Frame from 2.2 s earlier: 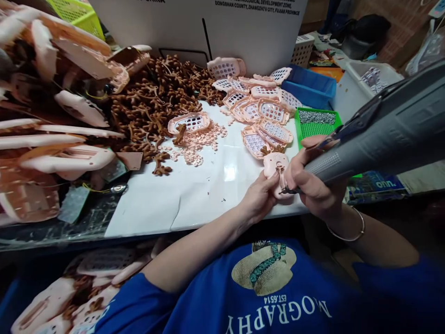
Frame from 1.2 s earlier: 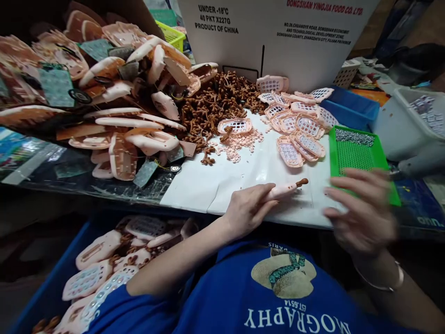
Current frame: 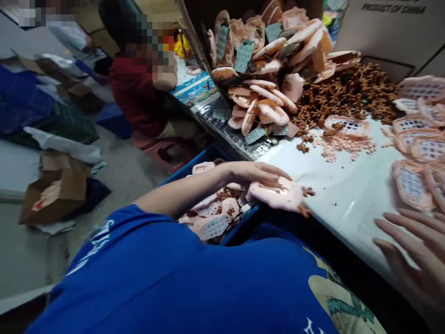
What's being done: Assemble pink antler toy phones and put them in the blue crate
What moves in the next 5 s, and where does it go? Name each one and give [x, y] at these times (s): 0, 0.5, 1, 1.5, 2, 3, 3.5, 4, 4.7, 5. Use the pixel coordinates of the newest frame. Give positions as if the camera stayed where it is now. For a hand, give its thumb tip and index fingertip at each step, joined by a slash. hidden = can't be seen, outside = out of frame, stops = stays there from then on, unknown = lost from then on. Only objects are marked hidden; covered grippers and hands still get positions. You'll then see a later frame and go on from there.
pink toy phone with antlers: [278, 194] [228, 169] hidden hidden hidden hidden hidden hidden hidden hidden
pink phone back shell: hidden hidden hidden [269, 30] outside [397, 213] [379, 205] [376, 217] [386, 230] [384, 227]
green and brown circuit board: hidden hidden hidden hidden [392, 151] [410, 211] [381, 189] [363, 194] [402, 217] [398, 208]
small round black speaker: hidden hidden hidden hidden [362, 169] [412, 251] [388, 232] [396, 229] [408, 258] [418, 256]
left hand: [280, 181]/[290, 179] [226, 176]/[225, 174] [265, 98]/[271, 93] [265, 43]/[260, 44] outside/[391, 105] [391, 218]/[390, 187] [369, 188]/[361, 186] [361, 204]/[352, 197] [402, 217]/[392, 216] [401, 203]/[373, 198]
right hand: [370, 240]/[376, 224] [366, 237]/[356, 221] [356, 229]/[345, 223] [355, 228]/[346, 222] [375, 210]/[365, 189] [419, 223]/[408, 211] [382, 242]/[375, 237] [382, 228]/[383, 216] [411, 254]/[399, 251] [422, 261]/[411, 255]

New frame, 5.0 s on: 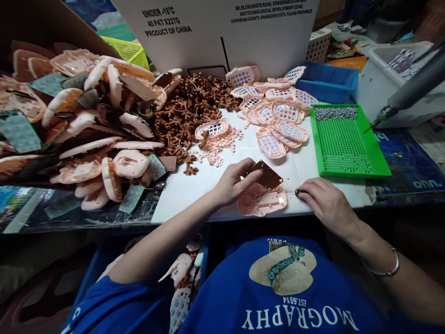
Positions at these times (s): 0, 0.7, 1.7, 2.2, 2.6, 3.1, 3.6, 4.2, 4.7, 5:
pink phone back shell: [263, 199] [273, 217] [271, 190] [268, 188] [268, 188] [272, 192] [272, 192] [273, 191] [271, 187] [268, 188]
green and brown circuit board: [266, 175] [258, 189] [253, 179] [260, 190] [258, 190] [282, 186] [296, 179] [301, 186] [299, 177] [299, 181]
small round black speaker: [298, 192] [281, 177] [276, 179] [280, 196] [281, 197] [279, 196] hidden hidden [277, 189] [274, 191]
left hand: [262, 173]/[253, 180] [254, 191]/[253, 192] [251, 181]/[249, 184] [257, 195]/[258, 195] [257, 195]/[259, 190] [268, 191]/[280, 184] [280, 189]/[276, 164] [279, 191]/[280, 186] [276, 181]/[272, 180] [271, 189]/[273, 181]
right hand: [302, 193]/[299, 193] [284, 174]/[282, 174] [278, 176]/[277, 178] [282, 196]/[282, 195] [284, 196]/[279, 198] [288, 189]/[280, 173] [298, 176]/[300, 177] [296, 199]/[301, 177] [298, 178]/[302, 173] [296, 181]/[301, 179]

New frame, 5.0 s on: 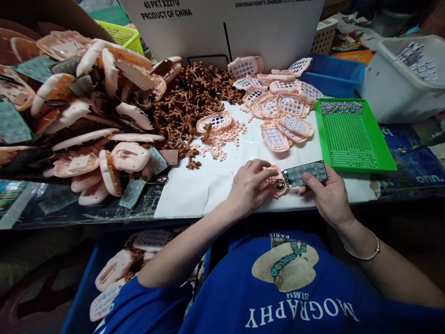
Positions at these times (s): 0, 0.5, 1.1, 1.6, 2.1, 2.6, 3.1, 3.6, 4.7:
green and brown circuit board: [305, 174] [300, 184] [294, 201] [289, 174] [286, 169] [282, 170] [279, 170] [277, 170] [273, 171]
left hand: [277, 183]/[279, 175] [271, 189]/[277, 185] [277, 185]/[274, 185] [274, 185]/[278, 187] [275, 185]/[276, 185] stops
right hand: [303, 175]/[307, 173] [297, 186]/[305, 189] [304, 203]/[296, 206] [286, 179]/[293, 168] [287, 173]/[286, 153] [286, 172]/[278, 145] [285, 170]/[275, 147] [283, 171]/[270, 149] [279, 169]/[261, 151]

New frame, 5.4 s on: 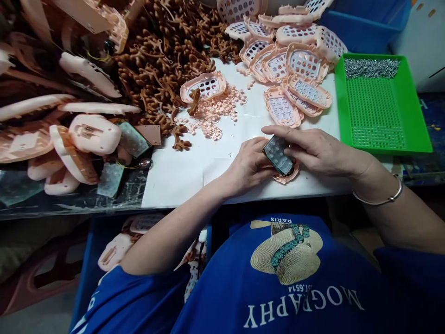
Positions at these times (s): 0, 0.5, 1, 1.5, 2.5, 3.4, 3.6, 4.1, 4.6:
pink phone back shell: [282, 167] [281, 166] [273, 161] [275, 167] [272, 178] [272, 177] [272, 177] [284, 176] [292, 171]
green and brown circuit board: [279, 155] [279, 153] [272, 156] [275, 163] [273, 176] [274, 176] [273, 176] [284, 174] [291, 169]
left hand: [281, 170]/[279, 169] [282, 171]/[281, 172] [261, 180]/[264, 134] [268, 185]/[269, 142] [270, 196]/[263, 154] [270, 195]/[263, 153] [270, 194]/[263, 153] [289, 196]/[292, 179] [289, 186]/[296, 175]
right hand: [286, 152]/[260, 130] [290, 151]/[267, 128] [280, 151]/[259, 132] [280, 158]/[271, 151] [283, 185]/[275, 168] [281, 183]/[275, 169] [281, 183]/[275, 169] [281, 179]/[276, 164] unknown

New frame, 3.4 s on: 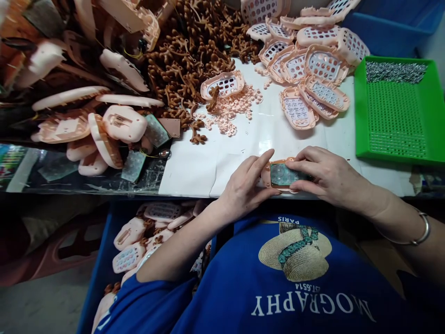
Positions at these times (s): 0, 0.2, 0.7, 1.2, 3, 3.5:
pink phone back shell: [283, 175] [283, 176] [295, 176] [303, 171] [319, 168] [321, 168]
green and brown circuit board: [285, 174] [284, 175] [295, 174] [302, 169] [321, 167] [322, 167]
left hand: [280, 192]/[277, 150] [280, 191]/[277, 151] [298, 195]/[303, 179] [299, 186]/[307, 175] [318, 179]/[319, 179] [320, 180]/[321, 179]

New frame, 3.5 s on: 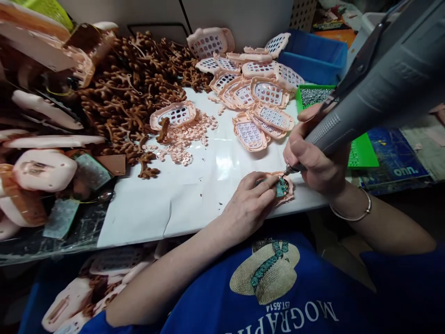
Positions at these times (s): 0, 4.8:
pink phone back shell: [278, 188] [246, 199]
green and brown circuit board: [279, 187] [244, 197]
left hand: [278, 201]/[280, 198] [215, 158]/[218, 160]

